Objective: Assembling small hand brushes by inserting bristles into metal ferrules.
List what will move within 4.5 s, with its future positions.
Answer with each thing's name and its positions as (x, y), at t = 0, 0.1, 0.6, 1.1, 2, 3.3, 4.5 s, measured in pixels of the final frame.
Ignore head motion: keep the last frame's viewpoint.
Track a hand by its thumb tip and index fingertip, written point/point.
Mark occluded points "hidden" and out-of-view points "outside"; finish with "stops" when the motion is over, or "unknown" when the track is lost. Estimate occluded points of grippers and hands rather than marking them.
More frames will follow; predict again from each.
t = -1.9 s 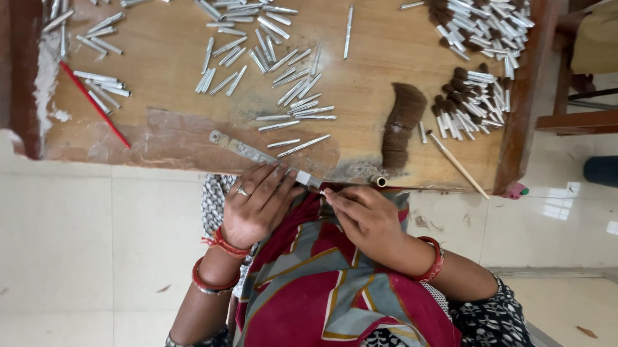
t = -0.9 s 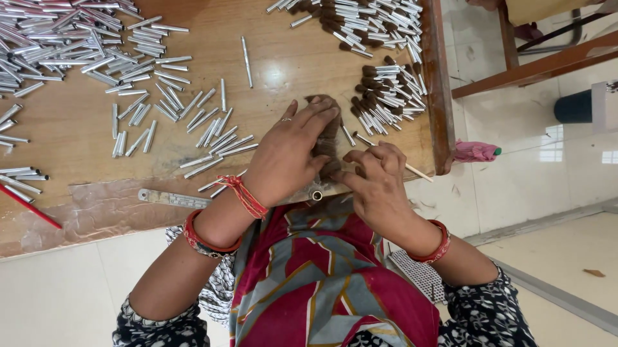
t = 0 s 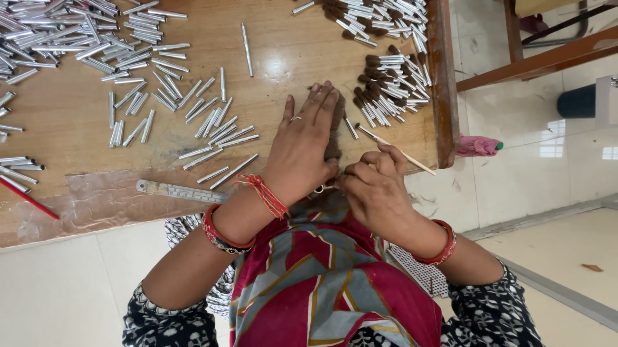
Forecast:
small tuft of brown bristles: (335, 181) (335, 181) (327, 178) (334, 176) (330, 178) (326, 214) (324, 182)
left hand: (331, 165)/(333, 92) (329, 161)/(331, 90) (292, 162)/(271, 116) (331, 168)/(328, 102) (322, 154)/(334, 91) (321, 218)/(326, 215) (314, 195)/(309, 169)
right hand: (348, 189)/(340, 182) (348, 189)/(339, 182) (346, 186)/(333, 174) (350, 185)/(337, 176) (343, 185)/(334, 174) (333, 223)/(330, 212) (332, 204)/(328, 178)

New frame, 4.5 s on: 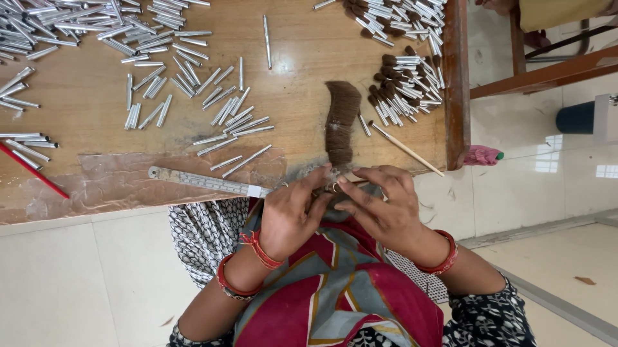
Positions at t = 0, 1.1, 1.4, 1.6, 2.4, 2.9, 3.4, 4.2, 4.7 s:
silver metal ferrule: (164, 110) (164, 110) (164, 110) (164, 110) (164, 110) (164, 110) (164, 110) (164, 110) (217, 144)
small tuft of brown bristles: (338, 181) (337, 181) (335, 181) (333, 180) (332, 177) (339, 207) (337, 208) (331, 219) (333, 215)
left hand: (326, 193)/(325, 167) (332, 198)/(323, 177) (335, 196)/(325, 176) (331, 190)/(326, 175) (328, 190)/(325, 177) (332, 213)/(341, 211) (323, 211)/(325, 209) (317, 213)/(320, 214) (165, 127)/(157, 126)
right hand: (344, 203)/(343, 177) (341, 189)/(335, 172) (343, 194)/(334, 173) (340, 189)/(333, 169) (336, 181)/(334, 172) (353, 212)/(348, 205) (359, 207)/(354, 199) (348, 220)/(339, 214) (352, 216)/(346, 208)

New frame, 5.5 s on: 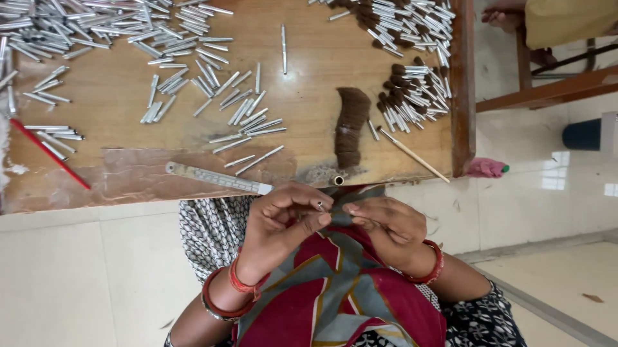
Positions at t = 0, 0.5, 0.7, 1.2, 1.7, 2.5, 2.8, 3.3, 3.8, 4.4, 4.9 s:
wooden stick tool: (413, 154) (413, 154) (413, 154) (413, 154) (413, 154) (413, 154) (413, 154) (413, 154) (372, 199) (391, 188) (418, 160)
silver metal ferrule: (320, 205) (345, 221) (343, 220) (337, 207) (338, 211) (342, 211) (337, 206) (322, 189) (320, 178) (320, 172) (342, 195)
left hand: (322, 216)/(321, 202) (332, 208)/(332, 203) (332, 210)/(332, 204) (326, 203)/(324, 198) (327, 208)/(324, 202) (331, 211)/(330, 205) (327, 208)/(324, 201) (325, 196)/(325, 187) (319, 182)/(320, 173) (319, 185)/(316, 173) (345, 202)/(340, 192)
right hand: (360, 214)/(355, 207) (357, 222)/(355, 217) (357, 222)/(356, 216) (351, 217)/(347, 204) (352, 221)/(345, 197) (357, 222)/(355, 206) (345, 227)/(350, 201) (390, 175)/(394, 162) (373, 210)/(367, 197) (385, 196)/(380, 186) (352, 200)/(353, 183)

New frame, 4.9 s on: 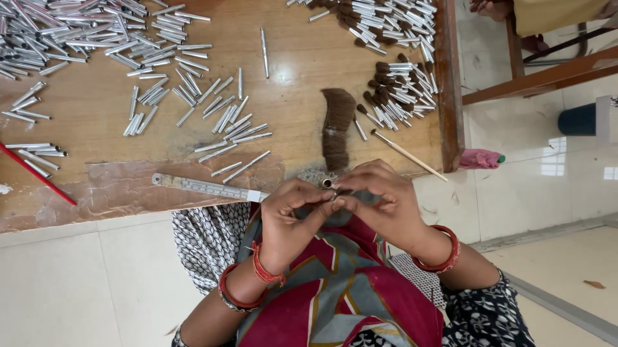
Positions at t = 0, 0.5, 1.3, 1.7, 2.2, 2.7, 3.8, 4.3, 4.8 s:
silver metal ferrule: (333, 196) (336, 197) (299, 209) (279, 206) (278, 209) hidden hidden hidden hidden
small tuft of brown bristles: hidden hidden hidden hidden hidden (335, 171) (347, 174) (343, 180) (334, 195)
left hand: (336, 203)/(331, 193) (337, 207)/(334, 197) (275, 218)/(269, 213) (247, 211)/(242, 198) (252, 213)/(244, 201) (323, 161)/(321, 121) (341, 171)/(347, 99) (340, 160)/(337, 98) (311, 202)/(307, 192)
right hand: (343, 201)/(343, 184) (341, 196)/(346, 192) (313, 218)/(304, 205) (293, 215)/(281, 204) (292, 219)/(279, 207) (389, 164)/(373, 151) (356, 188)/(348, 179) (356, 190)/(347, 177) (354, 204)/(346, 189)

